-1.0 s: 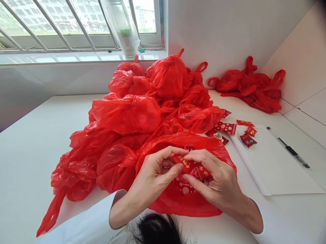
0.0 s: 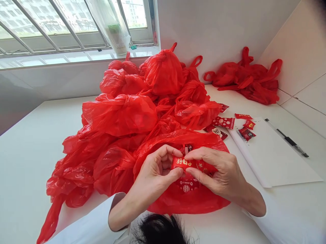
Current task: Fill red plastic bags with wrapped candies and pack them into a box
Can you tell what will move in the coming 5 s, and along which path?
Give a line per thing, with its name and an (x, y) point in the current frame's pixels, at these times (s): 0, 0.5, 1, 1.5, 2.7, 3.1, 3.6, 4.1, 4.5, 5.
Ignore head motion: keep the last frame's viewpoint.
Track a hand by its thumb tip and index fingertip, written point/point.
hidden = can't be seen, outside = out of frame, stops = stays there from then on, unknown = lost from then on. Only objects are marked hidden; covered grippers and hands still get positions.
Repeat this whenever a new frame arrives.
red candy packet with gold lettering: (183, 165) (184, 164) (183, 167) (183, 166) (190, 169) (189, 171) (189, 169) (189, 167) stops
red candy packet with yellow lettering: (249, 125) (249, 125) (253, 120) (255, 118) (193, 160) (191, 163) (192, 167) (193, 168) (228, 122) (248, 127)
left hand: (187, 166)/(184, 158) (183, 168)/(182, 162) (177, 167)/(178, 169) (178, 166)/(179, 168) (190, 168)/(185, 168) (192, 168)/(185, 171) (190, 170)/(187, 174) (190, 171)/(187, 175) (185, 164)/(183, 169) (187, 174)/(182, 169)
right hand: (191, 168)/(187, 162) (193, 167)/(185, 163) (242, 119)/(237, 118) (245, 120)/(249, 118) (200, 162)/(200, 157) (200, 161)/(199, 158) (203, 166)/(199, 157) (206, 167)/(202, 154) (240, 123)/(240, 117) (256, 123)/(254, 123)

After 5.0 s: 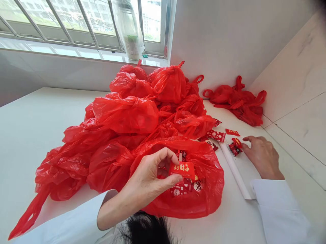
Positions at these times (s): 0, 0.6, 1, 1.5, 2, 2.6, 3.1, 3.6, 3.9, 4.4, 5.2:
red candy packet with gold lettering: (182, 169) (181, 168) (181, 169) (183, 175) (186, 177) (185, 179) (183, 176) (184, 177) stops
left hand: (182, 176)/(177, 170) (184, 173)/(182, 166) (183, 171)/(182, 167) (185, 177)/(185, 173) (186, 182)/(186, 175) (186, 181)/(186, 177) (191, 177)/(182, 172) (192, 179)/(183, 171) (193, 181)/(184, 171) stops
right hand: (243, 140)/(242, 140) (188, 172)/(184, 165) (192, 173)/(185, 171) (194, 172)/(192, 179) (195, 171)/(193, 179) (195, 173)/(193, 182) (193, 171)/(190, 180) (194, 170)/(191, 179) (195, 170)/(193, 179) stops

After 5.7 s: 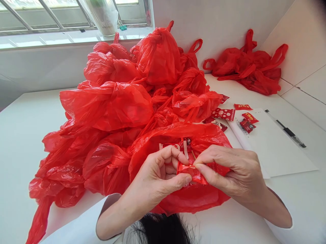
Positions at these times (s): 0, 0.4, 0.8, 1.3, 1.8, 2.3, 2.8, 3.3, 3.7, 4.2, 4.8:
left hand: (200, 180)/(188, 168) (200, 178)/(188, 167) (200, 179)/(187, 167) (200, 178)/(187, 165) (200, 180)/(186, 167) (200, 180)/(186, 167) (200, 182)/(186, 168) (199, 180)/(186, 167) (198, 178)/(185, 167) (194, 175)/(184, 166) (193, 175)/(183, 167)
right hand: (200, 163)/(200, 175) (201, 162)/(201, 174) (201, 163)/(202, 175) (203, 161)/(201, 174) (202, 161)/(201, 174) (201, 161)/(201, 173) (201, 163)/(200, 175) (200, 162)/(199, 174) (199, 163)/(198, 173) (197, 162)/(196, 171) (196, 162)/(195, 170)

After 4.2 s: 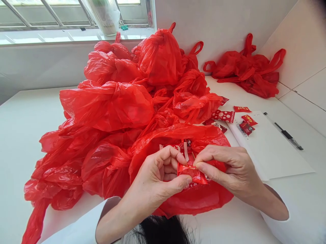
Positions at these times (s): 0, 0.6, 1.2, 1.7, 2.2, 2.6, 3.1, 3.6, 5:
red candy packet with gold lettering: (192, 174) (191, 173) (191, 173) (191, 173) (192, 172) (190, 166) (193, 163) (191, 170) (186, 162)
left hand: (196, 177)/(185, 168) (195, 177)/(185, 169) (199, 181)/(185, 169) (198, 180)/(183, 168) (198, 178)/(185, 168) (195, 172)/(181, 165) (185, 168)/(184, 167) (188, 161)/(188, 172) (182, 156)/(179, 162)
right hand: (198, 164)/(198, 173) (197, 163)/(197, 172) (199, 162)/(198, 171) (200, 163)/(199, 172) (201, 160)/(201, 167) (194, 173)/(190, 160) (195, 168)/(191, 163) (195, 169)/(193, 166) (194, 158)/(193, 160)

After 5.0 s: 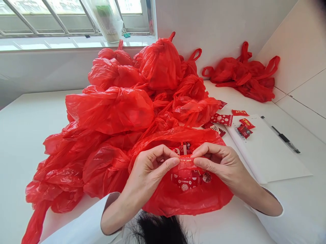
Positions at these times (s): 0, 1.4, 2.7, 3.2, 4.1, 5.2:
right hand: (194, 161)/(192, 162) (197, 161)/(197, 155) (195, 162)/(196, 148) (194, 170)/(191, 151) (195, 169)/(193, 151) (194, 166)/(192, 151)

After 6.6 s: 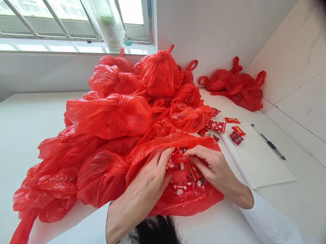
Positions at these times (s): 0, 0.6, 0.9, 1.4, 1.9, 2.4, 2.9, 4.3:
red candy packet with gold lettering: (180, 158) (183, 165) (177, 167) (181, 169) (181, 170) (180, 165) (185, 175) (185, 175)
left hand: (167, 173)/(178, 152) (176, 174)/(184, 175) (175, 174)/(190, 183) (181, 178)/(181, 162) (177, 168)/(179, 167) (165, 162)/(171, 161) (145, 178)/(175, 169) (164, 158)/(173, 155)
right hand: (194, 157)/(185, 159) (186, 170)/(186, 174) (187, 169)/(188, 166) (184, 170)/(185, 167) (184, 168)/(187, 172) (190, 164)/(190, 168) (191, 157)/(187, 145) (197, 146)/(197, 147)

